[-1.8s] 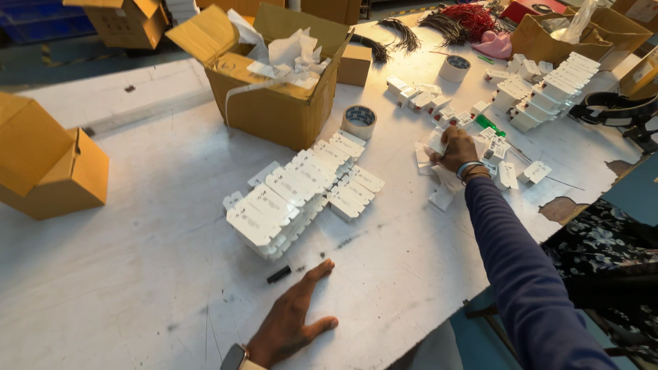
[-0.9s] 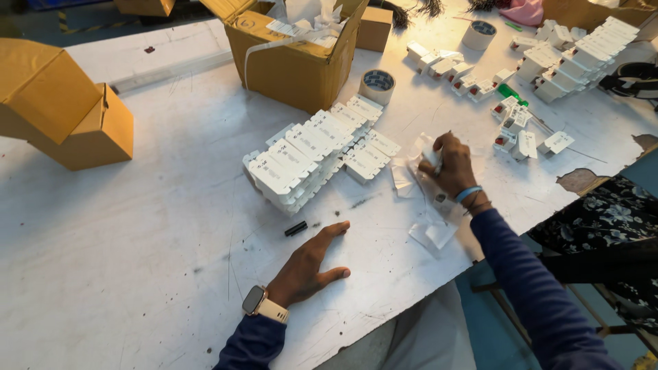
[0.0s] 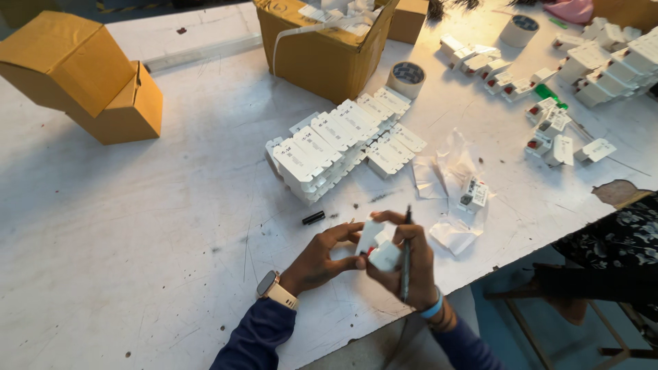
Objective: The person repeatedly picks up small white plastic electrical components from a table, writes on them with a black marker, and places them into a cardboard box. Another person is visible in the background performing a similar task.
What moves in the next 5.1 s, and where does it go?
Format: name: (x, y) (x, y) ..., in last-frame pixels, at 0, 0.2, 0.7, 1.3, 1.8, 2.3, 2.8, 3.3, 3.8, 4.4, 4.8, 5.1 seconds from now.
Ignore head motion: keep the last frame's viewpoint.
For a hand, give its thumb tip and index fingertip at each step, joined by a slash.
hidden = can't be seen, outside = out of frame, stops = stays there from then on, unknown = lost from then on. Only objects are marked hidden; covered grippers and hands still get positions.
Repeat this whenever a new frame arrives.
black marker pen: (406, 255) (432, 249) (429, 249) (484, 214) (534, 193) (497, 226) (432, 232) (415, 254) (396, 267) (397, 262) (409, 267) (431, 281)
white paper wrapper: (448, 190) (448, 190) (448, 190) (448, 190) (508, 135) (400, 26) (400, 26) (400, 26) (400, 26) hidden hidden hidden
white plastic electrical component: (371, 236) (367, 244) (381, 267) (376, 274) (369, 277) (369, 278) (367, 285) (364, 285) (361, 286) stops
white plastic electrical component: (386, 257) (413, 250) (409, 227) (383, 253) (378, 255) (377, 256) (374, 262) (369, 264) stops
white plastic electrical component: (474, 194) (474, 194) (474, 194) (474, 194) (515, 170) (463, 208) (386, 239) (379, 240) (374, 241) (371, 241) (369, 244) (364, 243)
left hand: (368, 268)/(367, 222) (367, 273)/(368, 247) (359, 258)/(368, 243) (364, 295)/(375, 228) (362, 303)/(373, 228) (364, 303)/(373, 220) (360, 312)/(378, 233) (359, 308)/(371, 225) (359, 314)/(372, 224) (357, 321)/(375, 223) (354, 324)/(367, 221) (347, 319)/(364, 221)
right hand: (363, 258)/(398, 239) (398, 249)/(411, 228) (396, 238)/(412, 219) (454, 200)/(471, 196) (511, 173)/(530, 179) (487, 210)/(483, 213) (406, 218)/(423, 226) (378, 256)/(398, 243) (369, 251)/(385, 232) (380, 243)/(391, 226) (396, 248)/(398, 235) (397, 259)/(382, 263)

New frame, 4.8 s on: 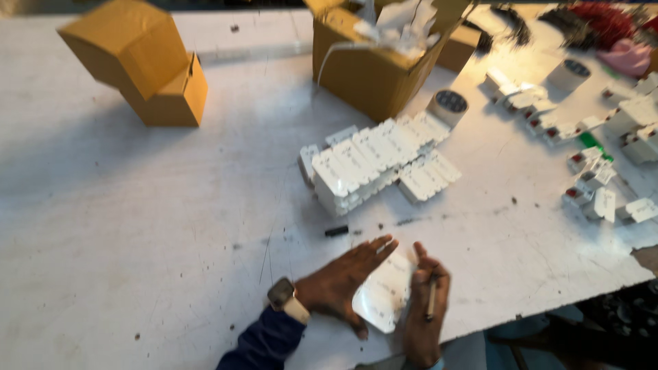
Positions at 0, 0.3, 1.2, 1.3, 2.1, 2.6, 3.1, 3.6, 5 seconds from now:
black marker pen: (432, 296) (453, 316) (413, 314) (411, 314) (414, 313) (413, 309) (415, 308) (414, 306) (422, 289)
right hand: (423, 274)/(424, 261) (420, 285)/(403, 287) (388, 303)/(389, 311) (385, 303)/(390, 312) (389, 302)/(388, 309) (390, 298)/(389, 306) (391, 295)/(390, 304) (391, 293)/(389, 301) (402, 277)/(399, 285)

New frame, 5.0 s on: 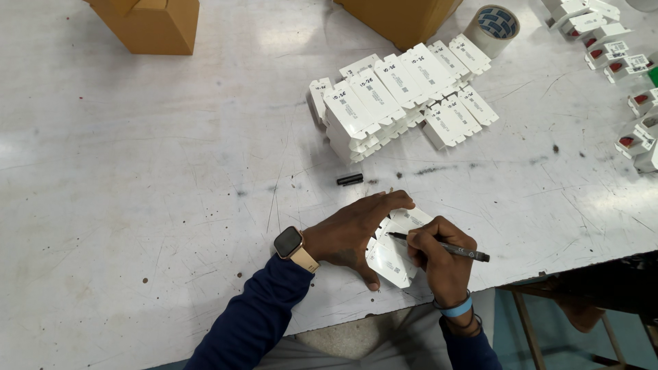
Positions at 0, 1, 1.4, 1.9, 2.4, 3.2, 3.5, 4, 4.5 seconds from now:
black marker pen: (440, 247) (442, 246) (445, 246) (443, 244) (454, 229) stops
right hand: (419, 233)/(415, 242) (419, 231)/(418, 242) (424, 230)/(421, 239) (422, 230)/(420, 241) (433, 216)/(432, 228) stops

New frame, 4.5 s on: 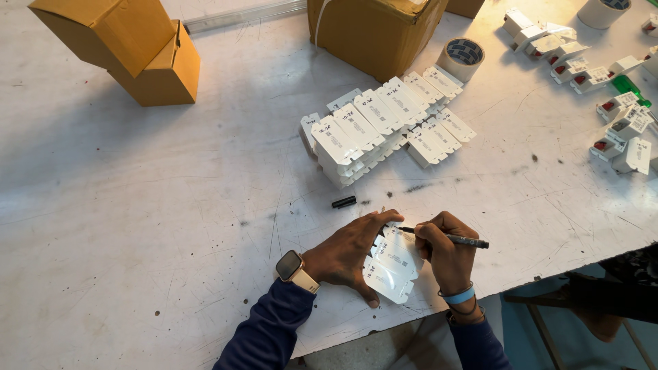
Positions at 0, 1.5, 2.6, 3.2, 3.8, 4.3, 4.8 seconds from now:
black marker pen: (444, 236) (423, 246) (594, 137) (622, 112) (490, 213) (425, 211) (517, 206)
white plastic electrical component: (388, 282) (388, 254) (428, 133) stops
white plastic electrical component: (398, 260) (399, 234) (443, 122) stops
white plastic electrical component: (405, 242) (408, 213) (458, 111) stops
white plastic electrical component: hidden hidden hidden (609, 96) (453, 194) (416, 201) (428, 198)
white plastic electrical component: hidden hidden hidden (608, 147) (498, 251) (485, 251) (472, 251)
left hand: (375, 310)/(401, 217) (383, 276)/(394, 199) (389, 255)/(398, 192) (380, 244)/(382, 222) (389, 256)/(403, 219) (387, 250)/(391, 196) (388, 243)/(381, 198)
right hand: (425, 224)/(423, 235) (387, 278)/(415, 226) (570, 125)/(609, 121) (595, 117)/(621, 99) (456, 221)/(468, 204) (405, 210)/(428, 188) (507, 177)/(460, 155)

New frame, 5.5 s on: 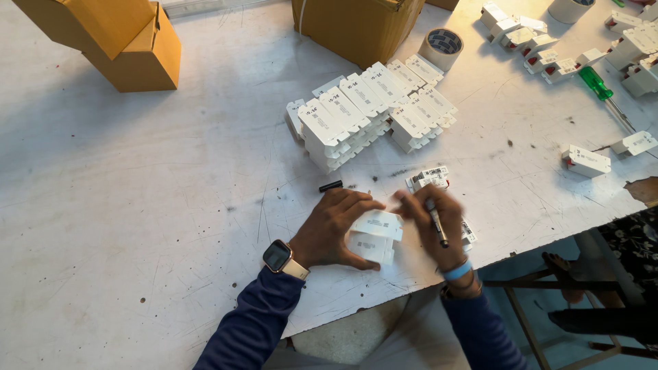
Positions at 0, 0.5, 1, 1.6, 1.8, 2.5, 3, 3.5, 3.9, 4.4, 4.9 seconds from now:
black marker pen: (437, 222) (458, 197) (427, 218) (413, 228) (412, 229) (446, 284) (503, 268) (449, 271) (427, 258) (410, 228) (419, 229)
white plastic electrical component: (378, 224) (381, 226) (380, 227) (372, 231) (371, 232) (405, 235) (439, 238) (408, 240) (389, 232) (368, 231) (368, 228)
white plastic electrical component: (428, 180) (411, 185) (392, 207) (376, 205) (375, 210) (380, 203) (380, 203) (380, 203) (378, 199) (371, 194) (373, 207)
left hand: (376, 269)/(379, 208) (363, 272)/(376, 191) (364, 274)/(372, 186) (356, 289)/(371, 187) (358, 290)/(372, 187) (364, 275)/(371, 189) (365, 275)/(374, 192) (364, 272)/(370, 189) (364, 273)/(370, 188) (358, 285)/(376, 200) (361, 281)/(363, 182)
right hand: (398, 199)/(404, 201) (415, 198)/(441, 183) (396, 227)/(406, 205) (380, 207)/(392, 199) (388, 202)/(397, 194) (412, 251)/(427, 246) (462, 243)/(447, 229) (424, 239)/(432, 233) (396, 242)/(413, 234) (386, 210)/(393, 205) (388, 216)/(395, 212)

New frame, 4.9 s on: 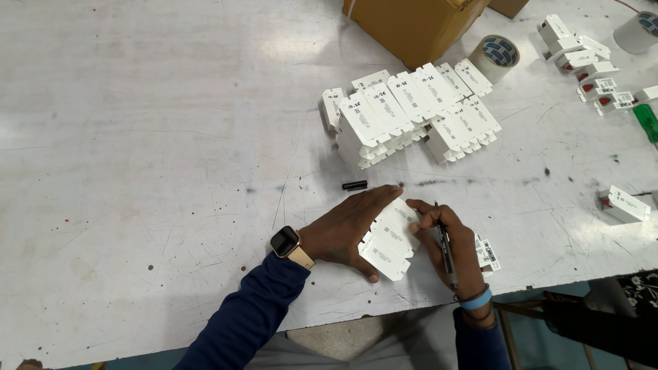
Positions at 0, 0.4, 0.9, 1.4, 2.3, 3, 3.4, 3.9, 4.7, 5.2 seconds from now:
black marker pen: (445, 248) (460, 264) (418, 269) (420, 271) (418, 266) (421, 265) (420, 265) (419, 264) (429, 241) (428, 242)
right hand: (414, 228)/(423, 226) (419, 240)/(428, 229) (388, 266)/(382, 257) (389, 259)/(387, 262) (387, 253)/(389, 258) (391, 253)/(391, 257) (389, 250)/(390, 254) (390, 248)/(389, 252) (401, 231)/(399, 236) (399, 231)/(399, 238)

